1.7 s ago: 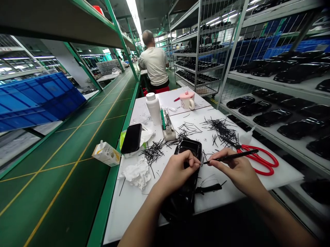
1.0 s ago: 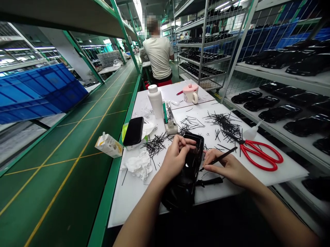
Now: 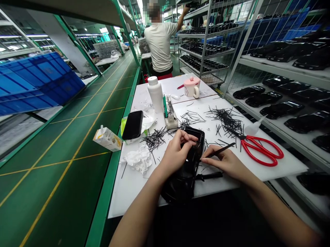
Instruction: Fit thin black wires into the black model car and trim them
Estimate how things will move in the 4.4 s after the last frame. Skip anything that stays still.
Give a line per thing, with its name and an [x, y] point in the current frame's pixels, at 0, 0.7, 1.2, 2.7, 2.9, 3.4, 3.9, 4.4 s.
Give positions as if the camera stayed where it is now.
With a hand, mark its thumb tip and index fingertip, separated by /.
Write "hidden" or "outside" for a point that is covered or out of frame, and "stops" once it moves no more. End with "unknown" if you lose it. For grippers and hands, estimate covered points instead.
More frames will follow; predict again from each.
left hand: [191, 142]/[187, 141] [192, 142]/[187, 142] [193, 143]/[188, 142] [194, 145]/[189, 144] [194, 145]/[189, 144] [194, 144]/[189, 143] [189, 145]/[186, 143] [187, 149]/[189, 148]
right hand: [202, 159]/[203, 161] [202, 158]/[205, 159] [202, 159]/[204, 160] [203, 155]/[208, 160] [200, 158]/[206, 162] [203, 155]/[208, 160] [214, 143]/[221, 143] [163, 111]/[165, 113]

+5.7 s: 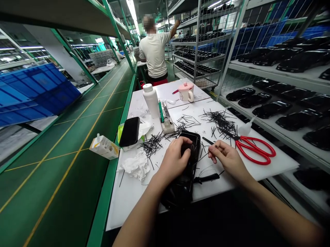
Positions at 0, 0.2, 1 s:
short black stick: [208, 141] [208, 141] [173, 113]
left hand: [188, 150]/[192, 145] [187, 150]/[192, 146] [210, 184]/[207, 161]
right hand: [208, 146]/[213, 154] [208, 147]/[212, 154] [174, 106]/[180, 112]

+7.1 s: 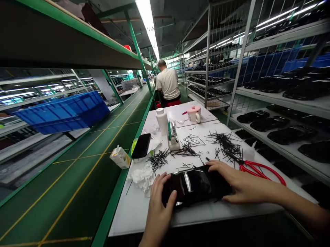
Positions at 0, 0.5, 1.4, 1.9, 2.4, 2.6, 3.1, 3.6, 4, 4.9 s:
black tweezers: [227, 168] [227, 168] [227, 168] [227, 168] [227, 168] [227, 168] [227, 168] [227, 168] [227, 168] [222, 192]
left hand: [172, 189]/[169, 177] [193, 167]/[192, 168] [194, 165]/[190, 165] [195, 163]/[189, 162] [205, 157]/[201, 157] [195, 164]/[193, 164] [192, 166]/[189, 165] [193, 166]/[193, 166] [189, 145]/[190, 147] [181, 197]/[163, 173]
right hand: [225, 197]/[208, 175] [211, 197]/[203, 186] [219, 203]/[209, 197] [217, 203]/[208, 198] [210, 206]/[201, 200] [209, 206]/[199, 197] [213, 205]/[201, 196] [212, 207]/[200, 196] [210, 204]/[200, 195] [207, 196]/[204, 196]

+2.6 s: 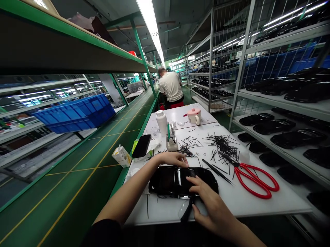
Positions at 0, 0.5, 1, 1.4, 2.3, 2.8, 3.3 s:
black tweezers: [217, 172] [217, 172] [217, 172] [217, 172] [208, 189] [199, 190] [193, 176]
left hand: [190, 165]/[189, 164] [187, 166]/[186, 165] [189, 166]/[189, 166] [185, 146]/[187, 148] [174, 194]/[159, 172] [173, 193]/[161, 173] [173, 194]/[162, 174]
right hand: [199, 204]/[190, 195] [202, 203]/[191, 194] [202, 205]/[191, 193] [200, 202]/[191, 193] [195, 194]/[193, 193] [186, 190]/[184, 193] [183, 184]/[184, 186]

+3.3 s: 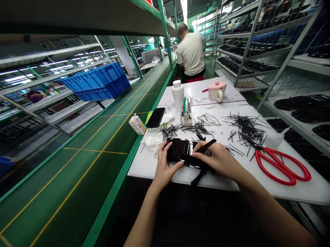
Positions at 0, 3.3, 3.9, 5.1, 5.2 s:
black tweezers: [205, 148] [227, 147] stops
left hand: [180, 161]/[172, 143] [183, 160]/[184, 158] [189, 160]/[188, 155] [191, 158]/[190, 153] [193, 157]/[192, 153]
right hand: [193, 154]/[194, 156] [226, 144]/[215, 137] [217, 132]/[219, 132] [217, 139]/[219, 140] [213, 147]/[213, 147]

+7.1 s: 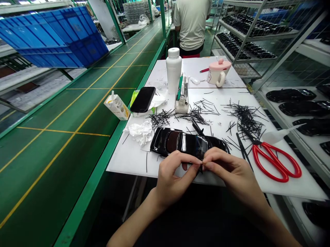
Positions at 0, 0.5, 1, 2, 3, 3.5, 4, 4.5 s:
thin black wire: [202, 163] [201, 165] [200, 163] [198, 166] [188, 156] hidden hidden hidden
left hand: [197, 164]/[200, 166] [198, 167]/[195, 175] [196, 165]/[188, 173] [193, 167]/[188, 170] [180, 157]/[181, 159] [177, 157]/[177, 158] [180, 157]/[177, 146] [180, 157]/[176, 144]
right hand: [204, 164]/[203, 168] [203, 164]/[203, 169] [210, 161]/[205, 167] [204, 169]/[203, 172] [202, 162]/[194, 160] [192, 160]/[184, 160] [195, 164]/[189, 164] [198, 159]/[193, 164]

